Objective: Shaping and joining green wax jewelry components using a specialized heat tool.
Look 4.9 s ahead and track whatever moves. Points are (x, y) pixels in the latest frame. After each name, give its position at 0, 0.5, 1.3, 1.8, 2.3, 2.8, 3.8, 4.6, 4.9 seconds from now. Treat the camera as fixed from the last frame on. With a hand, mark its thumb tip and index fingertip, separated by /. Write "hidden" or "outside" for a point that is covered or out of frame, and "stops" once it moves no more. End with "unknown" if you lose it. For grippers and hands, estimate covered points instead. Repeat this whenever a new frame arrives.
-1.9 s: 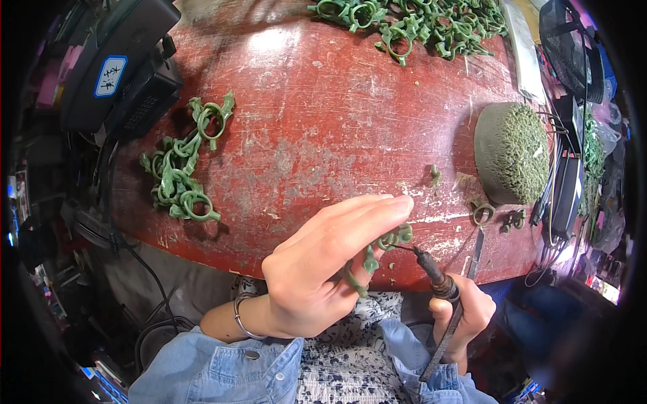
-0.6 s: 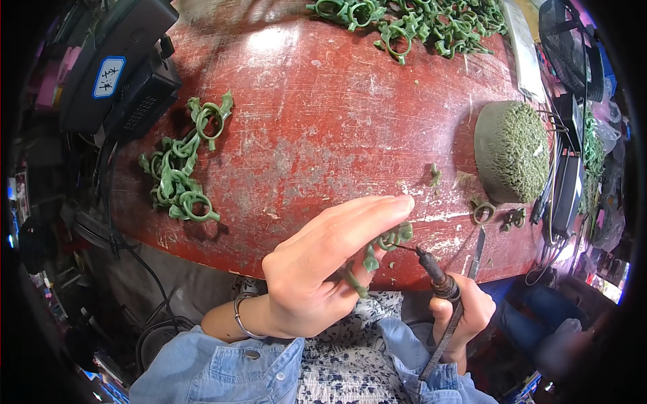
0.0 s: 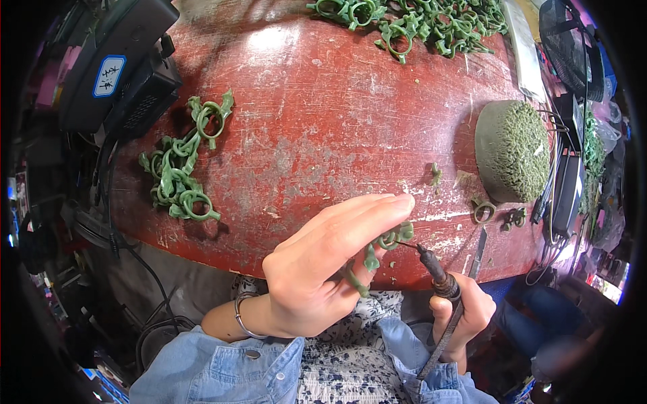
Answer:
green wax ring cluster: (387, 241) (386, 240) (390, 243) (413, 236) (435, 269) (408, 288) (392, 250) stops
black heat pen: (438, 273) (435, 274) (450, 282) (470, 265) (497, 288) (456, 298) (454, 284) (434, 275) (434, 273)
thin metal scalpel: (458, 311) (458, 311) (461, 313) (465, 309) (466, 327) (472, 329) (469, 309) (456, 310) (457, 310)
single green wax ring: (354, 280) (354, 279) (359, 283) (365, 280) (366, 336) (369, 319) (355, 295) stops
left hand: (379, 247)/(389, 199) (380, 246)/(388, 198) (386, 244)/(394, 206) (390, 242)/(406, 218) (414, 303)/(417, 278) (410, 309)/(436, 259) (393, 271)/(409, 219) (390, 264)/(403, 221) (391, 264)/(402, 220)
right hand: (418, 299)/(444, 280) (417, 299)/(443, 279) (434, 303)/(445, 282) (439, 293)/(441, 272) (422, 300)/(444, 282) (423, 309)/(439, 293) (430, 301)/(447, 282) (411, 296)/(442, 278) (411, 296)/(441, 278)

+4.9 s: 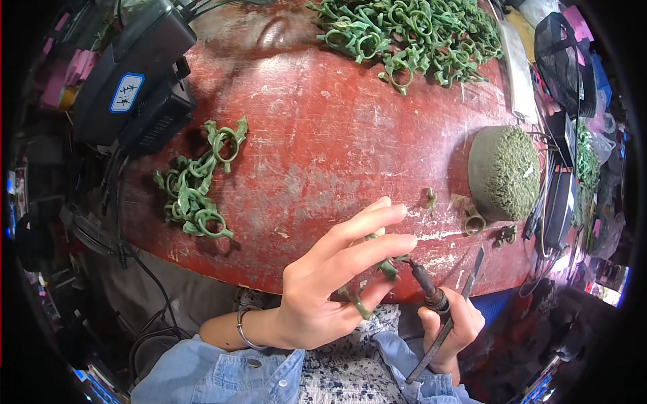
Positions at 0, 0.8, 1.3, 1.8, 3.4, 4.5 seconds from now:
left hand: (389, 279)/(399, 241) (390, 282)/(397, 236) (387, 275)/(395, 231) (388, 276)/(396, 233) (388, 286)/(399, 235) (389, 290)/(395, 228)

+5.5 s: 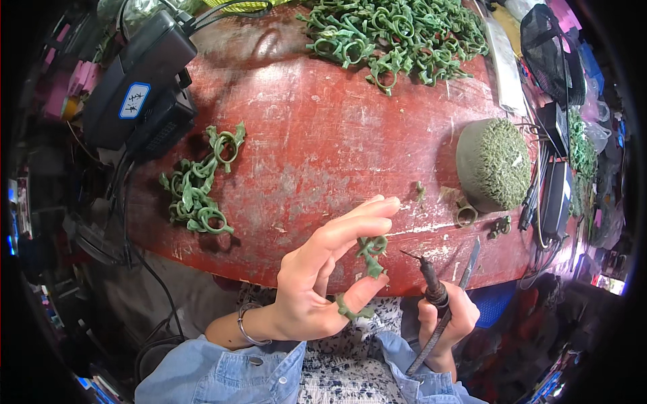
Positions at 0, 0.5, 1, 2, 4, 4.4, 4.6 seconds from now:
green wax ring cluster: (371, 252) (379, 252) (379, 253) (381, 254) (377, 238) stops
black heat pen: (432, 283) (428, 283) (436, 284) (449, 285) (411, 283) stops
single green wax ring: (348, 309) (355, 304) (352, 307) (346, 311) (336, 298) stops

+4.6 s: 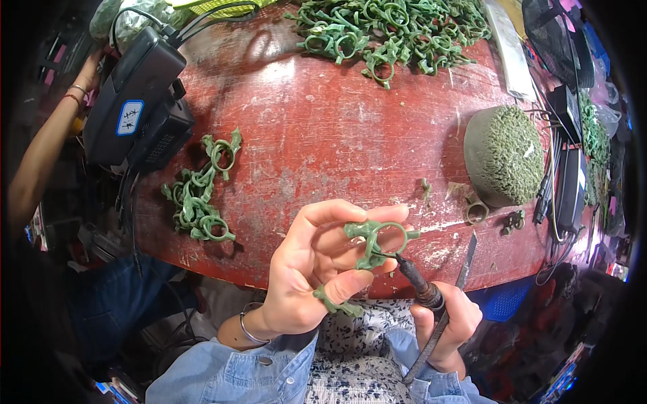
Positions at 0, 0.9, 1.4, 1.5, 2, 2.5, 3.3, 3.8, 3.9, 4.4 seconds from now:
green wax ring cluster: (378, 240) (376, 254) (375, 259) (374, 260) (374, 258) (371, 258) (367, 258) stops
black heat pen: (420, 283) (446, 285) (431, 282) (428, 281) (429, 280) (435, 283) (421, 286) stops
single green wax ring: (335, 304) (322, 305) (321, 296) (320, 296) (320, 296) (317, 297) (313, 298) stops
left hand: (368, 275)/(359, 211) (354, 266)/(373, 208) (344, 263)/(379, 217) stops
right hand: (398, 306)/(427, 289) (419, 305)/(432, 291) (406, 307)/(428, 289) (405, 306)/(428, 287) (406, 306)/(428, 288) (411, 307)/(429, 291) (400, 303)/(427, 290) stops

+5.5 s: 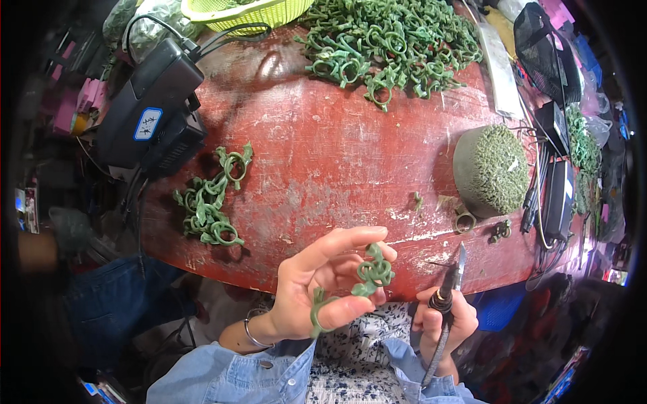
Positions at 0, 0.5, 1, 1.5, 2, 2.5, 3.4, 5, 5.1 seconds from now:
green wax ring cluster: (374, 272) (393, 302) (405, 308) (404, 306) (405, 310) (401, 300) (403, 307) (389, 284) (387, 282)
black heat pen: (446, 288) (469, 313) (479, 328) (476, 327) (476, 327) (477, 319) (478, 320) (433, 300) (431, 295)
thin metal scalpel: (448, 319) (453, 337) (451, 342) (449, 337) (448, 337) (450, 330) (454, 329) (447, 325) (445, 322)
single green wax ring: (317, 311) (345, 348) (353, 357) (348, 351) (343, 349) (341, 335) (344, 340) (336, 306) (334, 305)
left hand: (373, 306)/(374, 226) (390, 331)/(385, 273) (396, 342)/(400, 283) (400, 346)/(397, 282) (396, 340)/(414, 292) (388, 322)/(408, 273) (398, 337)/(405, 286) (369, 271)/(385, 266) (368, 269)/(384, 264)
right hand: (420, 309)/(426, 298) (424, 329)/(423, 304) (403, 334)/(422, 305) (401, 333)/(419, 305) (406, 337)/(418, 307) (405, 329)/(418, 303) (412, 330)/(423, 303) (413, 322)/(432, 302) (405, 316)/(429, 299)

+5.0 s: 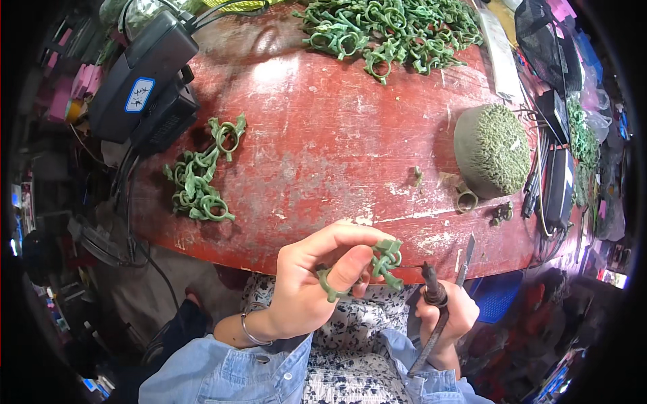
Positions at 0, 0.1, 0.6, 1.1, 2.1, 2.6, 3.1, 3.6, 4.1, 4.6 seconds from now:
green wax ring cluster: (386, 262) (384, 260) (384, 262) (383, 261) (393, 260) (390, 239) (384, 231) (379, 225) stops
black heat pen: (432, 284) (429, 279) (426, 279) (437, 275) (458, 267) (502, 217) (434, 279) (430, 270) (430, 267) (450, 269)
thin metal scalpel: (447, 311) (445, 308) (444, 308) (450, 307) (460, 304) (493, 283) (453, 304) (454, 301) (454, 302) (461, 299)
single green wax ring: (329, 286) (326, 285) (324, 286) (324, 284) (327, 288) (343, 288) (348, 283) stops
left hand: (364, 246)/(381, 243) (362, 244)/(380, 241) (363, 245)/(381, 242) (360, 245)/(379, 242) (367, 256)/(376, 245) (377, 261)/(369, 231) (376, 252)/(364, 208) (377, 248)/(356, 197) stops
right hand: (411, 307)/(431, 287) (403, 301)/(428, 283) (400, 299)/(429, 282) unknown

